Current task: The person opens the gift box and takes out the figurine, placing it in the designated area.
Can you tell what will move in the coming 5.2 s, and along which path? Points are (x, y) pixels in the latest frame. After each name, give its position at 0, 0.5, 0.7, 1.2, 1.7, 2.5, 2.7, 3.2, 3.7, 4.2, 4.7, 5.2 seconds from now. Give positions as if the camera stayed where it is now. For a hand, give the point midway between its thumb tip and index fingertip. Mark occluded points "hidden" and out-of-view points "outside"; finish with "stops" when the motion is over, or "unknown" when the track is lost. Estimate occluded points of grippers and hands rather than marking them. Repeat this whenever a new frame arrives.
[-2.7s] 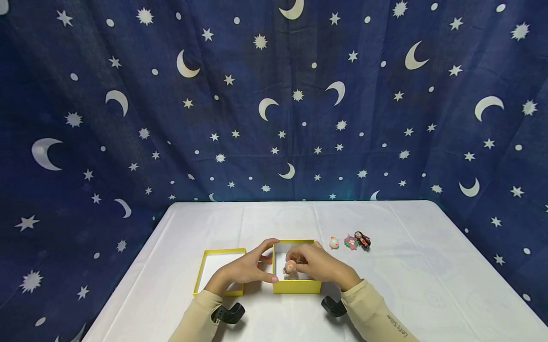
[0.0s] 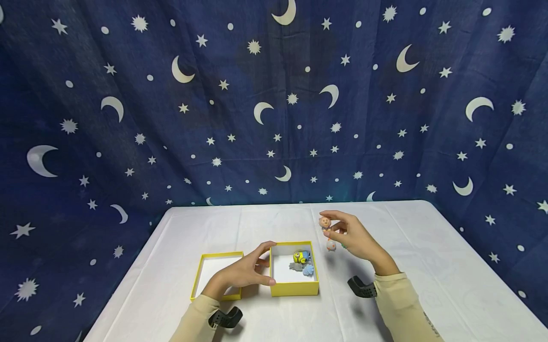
tan animal figurine: (325, 224) (349, 214) (359, 214) (372, 230) (373, 240) stops
right hand: (325, 224) (349, 212) (358, 213) (372, 230) (373, 240) (372, 226) (363, 220) (343, 222) (316, 236) (297, 255) (299, 262) (301, 267)

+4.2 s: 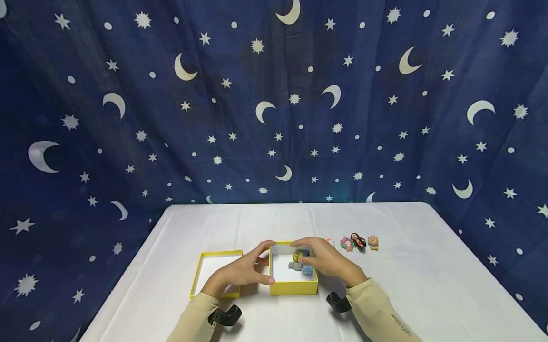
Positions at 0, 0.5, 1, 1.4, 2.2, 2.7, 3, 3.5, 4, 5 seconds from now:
yellow and blue Minion figurine: (301, 256) (301, 256) (300, 264) (300, 266) (300, 246) (303, 244) (303, 244) (311, 235) (313, 232) (328, 227)
right hand: (297, 254) (298, 262) (301, 267) (299, 264) (297, 242) (298, 243) (298, 241) (305, 237) (311, 235) (326, 229)

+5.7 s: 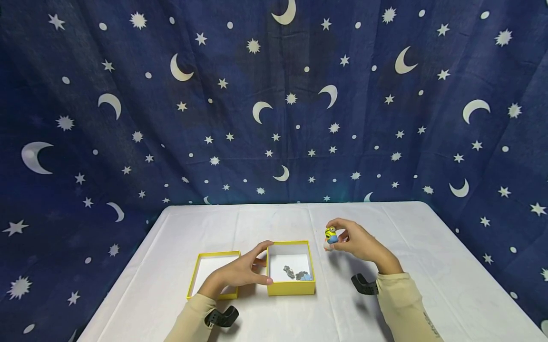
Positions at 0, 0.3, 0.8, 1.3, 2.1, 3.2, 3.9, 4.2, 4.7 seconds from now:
yellow and blue Minion figurine: (331, 236) (332, 241) (332, 247) (333, 254) (333, 258) stops
right hand: (329, 239) (332, 246) (332, 252) (333, 259) (334, 263) (336, 255) (324, 246) (316, 246) (300, 250)

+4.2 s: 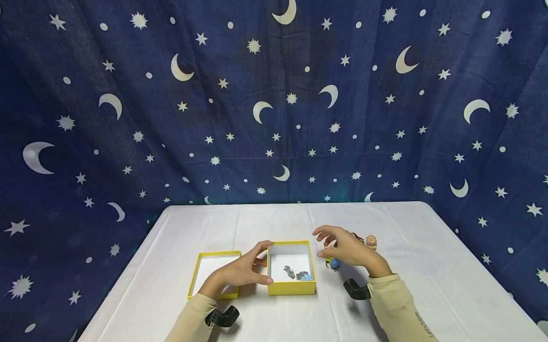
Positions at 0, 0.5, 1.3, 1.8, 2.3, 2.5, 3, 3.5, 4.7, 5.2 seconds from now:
small gray and white figurine: (289, 272) (289, 272) (289, 272) (289, 272) (293, 271) (293, 270) (293, 249) (301, 243) (306, 227) (311, 224)
right hand: (317, 246) (300, 250) (288, 265) (291, 272) (291, 279) (289, 278) (286, 256) (292, 248) (302, 229) (309, 223)

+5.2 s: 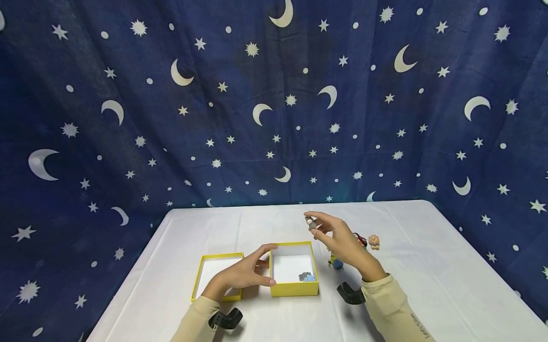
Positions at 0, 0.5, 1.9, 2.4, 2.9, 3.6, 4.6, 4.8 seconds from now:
small gray and white figurine: (312, 224) (323, 217) (351, 244) (351, 254) (352, 257) stops
right hand: (310, 224) (324, 217) (351, 249) (354, 260) (357, 262) (356, 264) (337, 243) (328, 241)

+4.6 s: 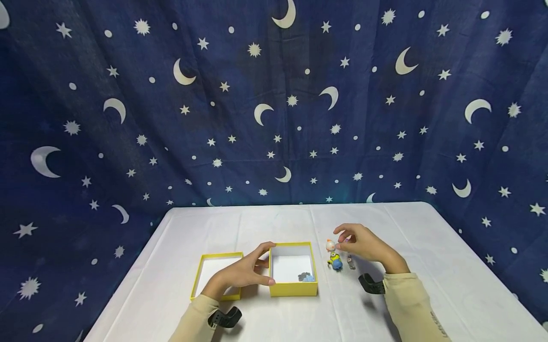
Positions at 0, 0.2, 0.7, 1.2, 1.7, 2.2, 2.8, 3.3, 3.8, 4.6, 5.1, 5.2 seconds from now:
small gray and white figurine: (302, 276) (302, 276) (302, 276) (302, 276) (302, 276) (303, 275) (306, 252) (307, 245) (314, 237) (326, 228) (338, 225) (341, 225)
right hand: (337, 243) (328, 241) (311, 243) (297, 261) (299, 274) (302, 279) (300, 254) (303, 248) (309, 241) (325, 230) (337, 226) (340, 225)

